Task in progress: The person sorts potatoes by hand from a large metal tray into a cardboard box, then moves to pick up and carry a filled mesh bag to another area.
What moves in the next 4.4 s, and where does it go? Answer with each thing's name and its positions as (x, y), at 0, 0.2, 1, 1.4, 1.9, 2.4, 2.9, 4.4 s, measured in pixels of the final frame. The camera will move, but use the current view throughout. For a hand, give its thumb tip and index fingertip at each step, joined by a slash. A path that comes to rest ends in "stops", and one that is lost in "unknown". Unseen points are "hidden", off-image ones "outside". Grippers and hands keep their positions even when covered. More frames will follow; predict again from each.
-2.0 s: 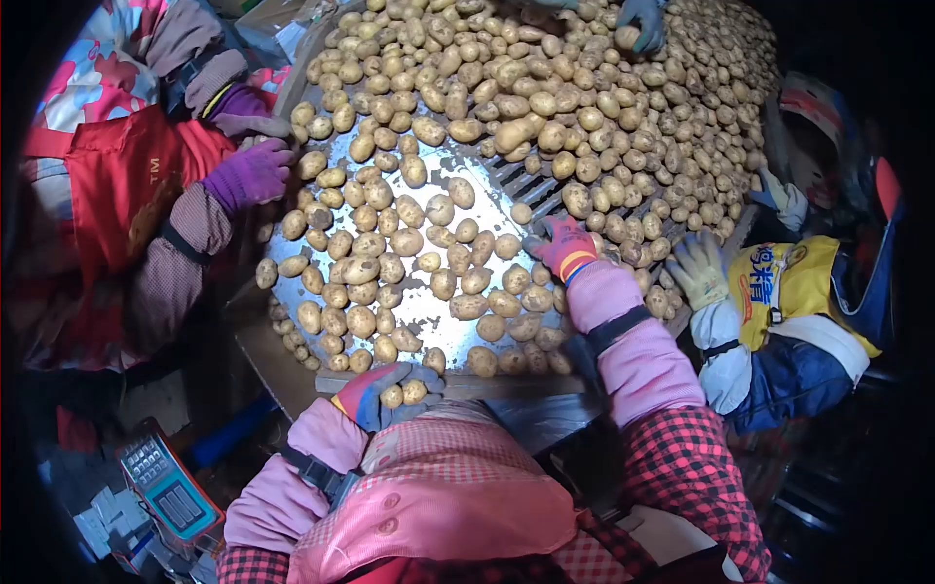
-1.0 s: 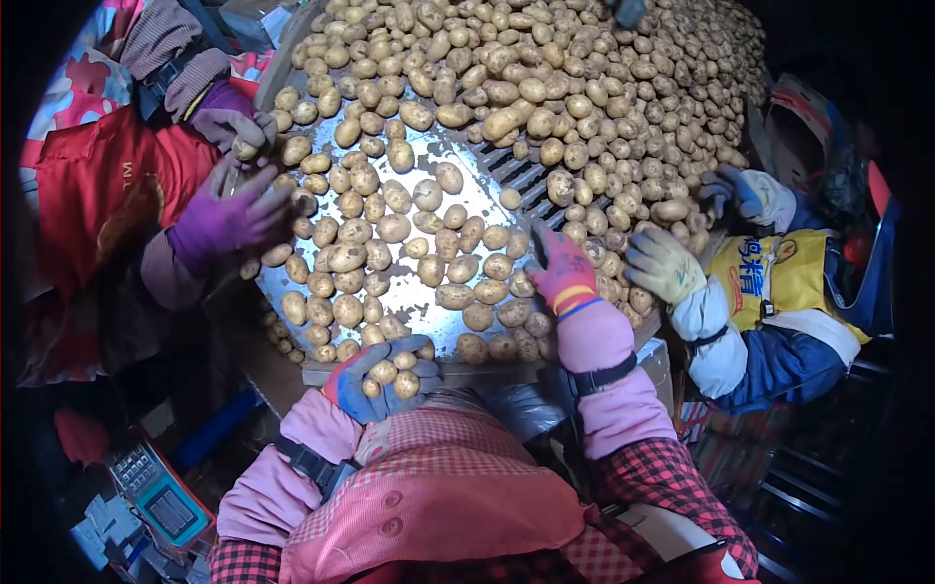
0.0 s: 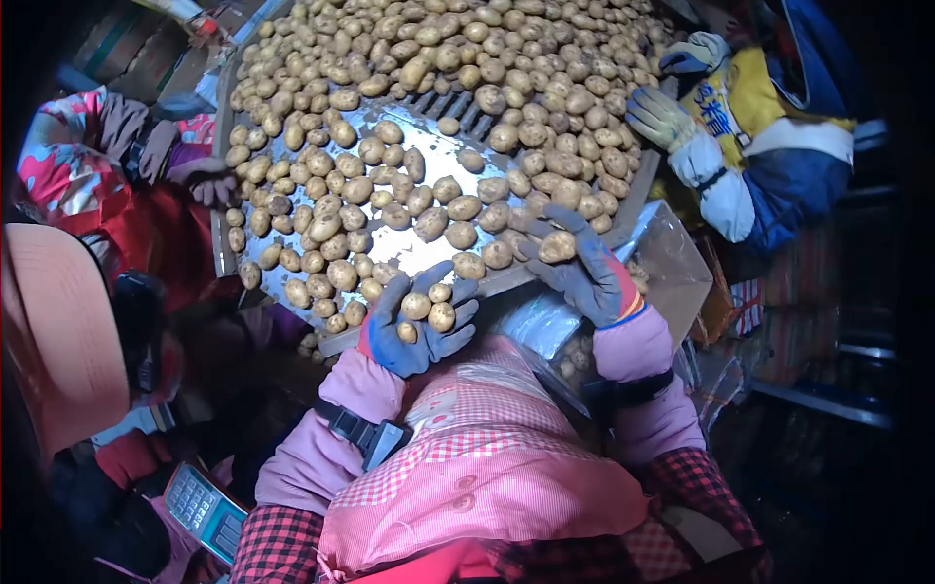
handful of small potatoes: (427, 310) (450, 321) (492, 302) (507, 343) (733, 375) hidden hidden hidden
round yellow potato: (557, 247) (597, 289) hidden hidden hidden hidden hidden hidden
left hand: (400, 274)/(447, 268) (430, 275)/(484, 276) (478, 259)/(516, 268) (544, 371)/(551, 303) (428, 328)/(425, 289) (450, 295)/(455, 258) (447, 290)/(449, 259) (446, 295)/(452, 266)
right hand: (588, 239)/(551, 210) (617, 284)/(587, 264) (666, 350)/(641, 332) (487, 340)/(482, 313) (755, 374)/(744, 354) (702, 362)/(710, 355) (610, 335)/(619, 332) (594, 342)/(600, 310)

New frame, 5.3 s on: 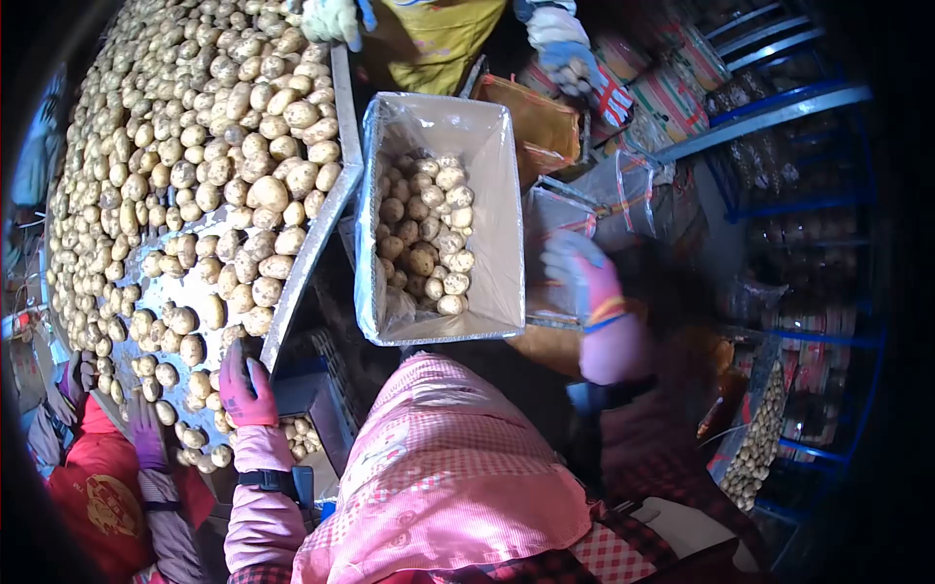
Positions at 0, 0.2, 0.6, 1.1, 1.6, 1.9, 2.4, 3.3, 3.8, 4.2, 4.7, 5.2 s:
left hand: (252, 364)/(236, 343) (252, 362)/(236, 341) (256, 364)/(237, 338) (256, 363)/(238, 342) (258, 365)/(238, 342) (258, 363)/(238, 341) (258, 360)/(238, 339) (259, 364)/(238, 343) (257, 365)/(238, 341) (255, 363)/(237, 342) (253, 364)/(237, 341) (413, 351)/(383, 299)
right hand: (563, 245)/(555, 237) (472, 220)/(466, 222) (463, 220)/(466, 236) (473, 211)/(470, 207) (469, 220)/(466, 217) (468, 204)/(451, 204) (460, 203)/(456, 200) (472, 185)/(469, 183) (486, 177)/(482, 169) (503, 172)/(496, 166) (586, 210)/(576, 199) (525, 281)/(525, 281)

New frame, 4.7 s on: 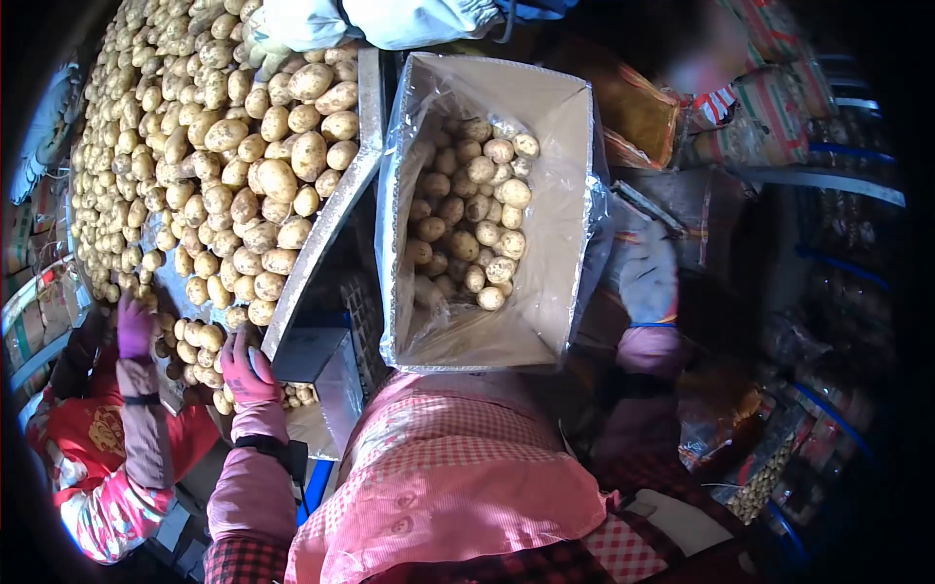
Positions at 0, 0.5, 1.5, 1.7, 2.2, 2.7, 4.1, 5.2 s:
oval yellow potato: hidden hidden hidden hidden hidden (163, 304) (463, 271) hidden
left hand: (255, 352)/(241, 327) (412, 385)/(384, 332) (291, 456)/(281, 434) (279, 459)/(270, 440) (244, 445)/(235, 425) (258, 418)/(254, 401) (280, 395)/(280, 370) (238, 419)/(234, 400)
right hand: (661, 243)/(653, 224) (570, 299)/(569, 299) (426, 395)/(421, 377) (368, 347)/(354, 307) (241, 240)/(203, 171) (173, 328)/(152, 276) (489, 283)/(458, 248) (262, 165)/(268, 137)

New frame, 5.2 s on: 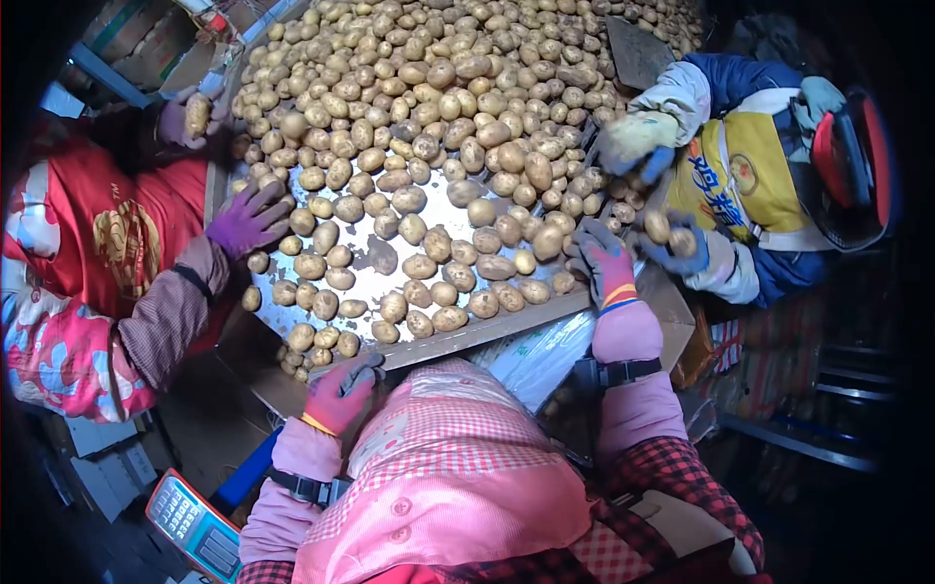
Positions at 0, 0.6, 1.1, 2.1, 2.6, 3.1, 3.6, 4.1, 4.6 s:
large blemished oval potato: (548, 241) (548, 241) (564, 289) (611, 465) (675, 460) hidden hidden hidden hidden
left hand: (368, 379)/(373, 359) (379, 387)/(377, 361) (395, 396)/(395, 369) (497, 413)/(499, 350) (460, 397)/(465, 370) (452, 398)/(456, 370) (375, 404)/(372, 380) (371, 388)/(369, 362) (382, 377)/(382, 352)
right hand: (582, 245)/(582, 225) (561, 248)/(568, 225) (560, 246)/(519, 253) (575, 347)/(517, 356) (671, 437)/(650, 434) (690, 406)/(681, 394) (490, 335)/(488, 290) (410, 260)/(403, 220) (571, 221)/(575, 194)

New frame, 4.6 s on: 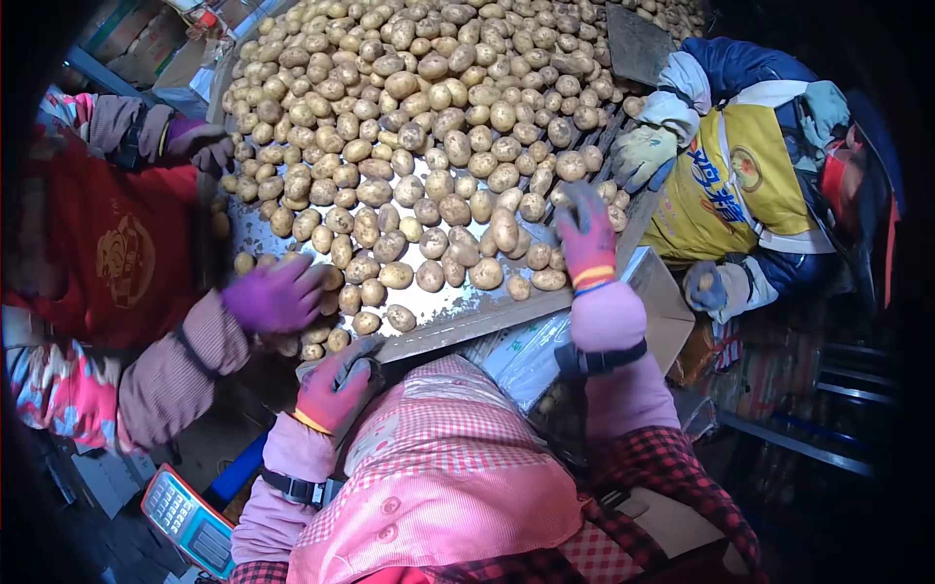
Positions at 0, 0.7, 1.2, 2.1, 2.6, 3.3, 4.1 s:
left hand: (364, 372)/(365, 346) (362, 382)/(362, 352) (348, 365)/(346, 336) (360, 354)/(363, 328) (365, 360)/(367, 332) (312, 383)/(312, 355) (374, 372)/(378, 335)
right hand: (562, 212)/(565, 183) (508, 274)/(528, 237) (528, 212)/(526, 176) (645, 262)/(663, 220) (585, 267)/(602, 240) (571, 243)/(582, 226) (435, 203)/(440, 167)

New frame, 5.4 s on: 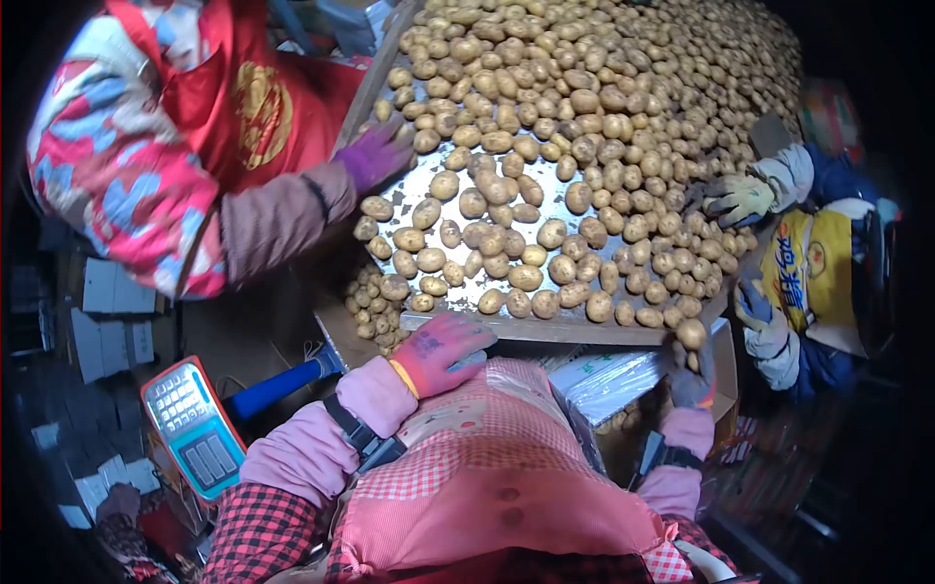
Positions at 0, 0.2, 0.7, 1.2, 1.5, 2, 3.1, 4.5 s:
pair of yellow potatoes: (691, 340) (674, 402) (677, 415) hidden hidden hidden hidden hidden
left hand: (477, 364)/(491, 337) (499, 297)/(490, 247) (532, 368)/(555, 352) (531, 366)/(556, 354) (506, 362)/(527, 343) (464, 357)/(474, 329) (492, 300)/(498, 261) (487, 306)/(496, 274)
right hand: (698, 349)/(694, 321) (691, 410)/(688, 401) (687, 412)/(681, 392) (655, 497)/(660, 496) (689, 395)/(706, 383) (514, 277)/(532, 234) (652, 227)/(667, 203) (650, 190)/(647, 173)

